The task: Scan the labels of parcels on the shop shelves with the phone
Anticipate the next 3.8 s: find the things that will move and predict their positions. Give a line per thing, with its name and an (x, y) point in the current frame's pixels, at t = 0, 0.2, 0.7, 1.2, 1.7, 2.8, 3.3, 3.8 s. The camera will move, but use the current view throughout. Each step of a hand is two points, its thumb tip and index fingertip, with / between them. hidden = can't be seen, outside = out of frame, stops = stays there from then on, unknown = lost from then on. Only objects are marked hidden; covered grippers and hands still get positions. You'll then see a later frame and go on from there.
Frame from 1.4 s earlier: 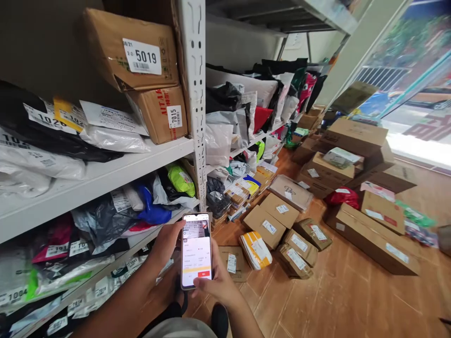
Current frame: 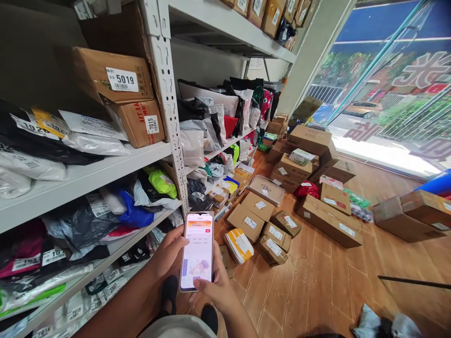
smartphone with lit screen: (197, 251) (197, 251) (197, 250) (198, 246) (198, 245) (199, 243) (204, 245) (211, 244)
left hand: (190, 239)/(199, 231) (188, 239)/(198, 230) (189, 240)/(197, 230) (204, 237)/(198, 226) (201, 239)/(200, 224) (195, 235)/(200, 221) (198, 237)/(203, 219) (207, 235)/(207, 217)
right hand: (193, 285)/(205, 237) (194, 285)/(204, 238) (194, 283)/(204, 238) (190, 279)/(204, 236) (192, 275)/(206, 234) (194, 276)/(205, 233) (201, 277)/(209, 230) (210, 281)/(215, 226)

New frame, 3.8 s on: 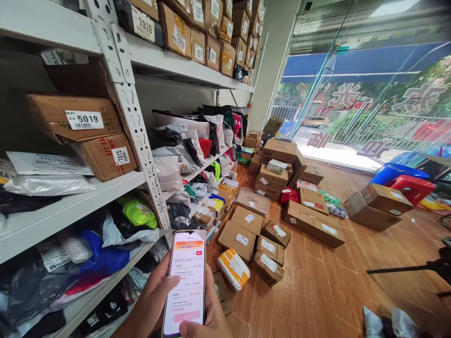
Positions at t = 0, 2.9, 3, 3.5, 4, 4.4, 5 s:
smartphone with lit screen: (186, 282) (156, 288) (154, 289) (151, 293) (160, 289) (185, 284) (201, 287)
right hand: (182, 332)/(192, 257) (174, 281)/(161, 267) (172, 284)/(159, 268) (169, 285)/(162, 269) (176, 291)/(171, 267) (203, 283)/(200, 262) (198, 271)/(202, 255)

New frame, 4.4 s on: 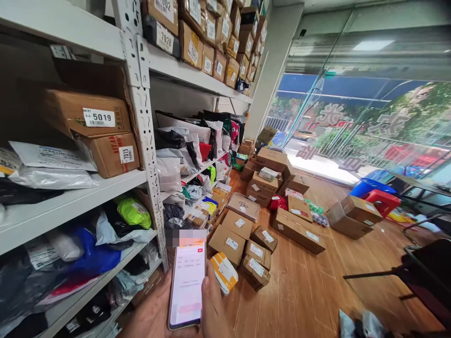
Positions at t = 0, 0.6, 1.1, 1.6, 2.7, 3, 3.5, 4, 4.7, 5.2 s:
smartphone with lit screen: (188, 280) (203, 283) (203, 289) (205, 292) (208, 284) (208, 285) (223, 290) (253, 311) (262, 330) (259, 326)
left hand: (170, 275)/(192, 267) (176, 284)/(186, 260) (182, 290)/(184, 258) (189, 298)/(191, 257) (186, 281)/(192, 258) (189, 281)/(196, 257) (203, 283)/(204, 261) (239, 308)/(220, 275) (251, 333)/(227, 284) (242, 332)/(224, 288)
right hand: (205, 279)/(200, 260) (203, 266)/(205, 252) (224, 273)/(210, 267) (223, 276)/(209, 273) (227, 266)/(213, 257) (225, 276)/(218, 260) (241, 283)/(232, 269) (278, 305)/(260, 291) (287, 317)/(260, 307) (274, 309)/(261, 279)

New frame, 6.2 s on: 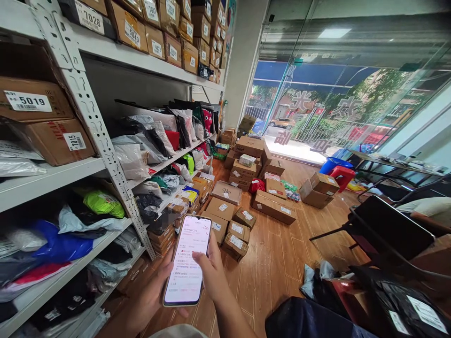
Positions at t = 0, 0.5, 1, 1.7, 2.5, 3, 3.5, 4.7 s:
smartphone with lit screen: (188, 260) (188, 259) (186, 255) (185, 256) (187, 229) (220, 220) (182, 252) (125, 242)
left hand: (174, 258)/(178, 240) (175, 258)/(173, 241) (172, 256)/(174, 238) (177, 270)/(179, 237) unknown
right hand: (194, 254)/(198, 227) (197, 245)/(198, 223) (197, 255)/(192, 230) (191, 277)/(188, 238) (183, 270)/(189, 230) (234, 239)/(238, 217) (171, 266)/(191, 238) (110, 251)/(142, 224)

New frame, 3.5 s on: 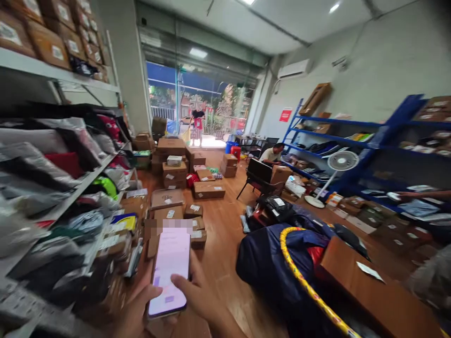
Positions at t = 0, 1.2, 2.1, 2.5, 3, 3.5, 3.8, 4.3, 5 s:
smartphone with lit screen: (170, 268) (79, 332) (75, 336) outside outside outside outside outside outside
right hand: (168, 284)/(171, 252) outside/(98, 289) outside/(96, 293) outside/(101, 296) outside/(107, 298) outside/(109, 303) outside/(110, 305) outside/(108, 304) outside/(110, 303)

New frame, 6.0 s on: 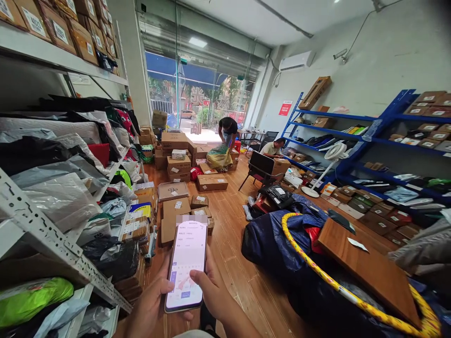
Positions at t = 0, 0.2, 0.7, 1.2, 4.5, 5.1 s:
left hand: (175, 285)/(176, 246) (177, 282)/(177, 246) (180, 273)/(176, 244) (173, 264)/(173, 242) (170, 273)/(178, 240) (168, 270)/(175, 240)
right hand: (192, 272)/(191, 241) (191, 267)/(191, 239) (187, 275)/(187, 240) (189, 277)/(189, 237) (191, 261)/(187, 223) (194, 253)/(191, 219)

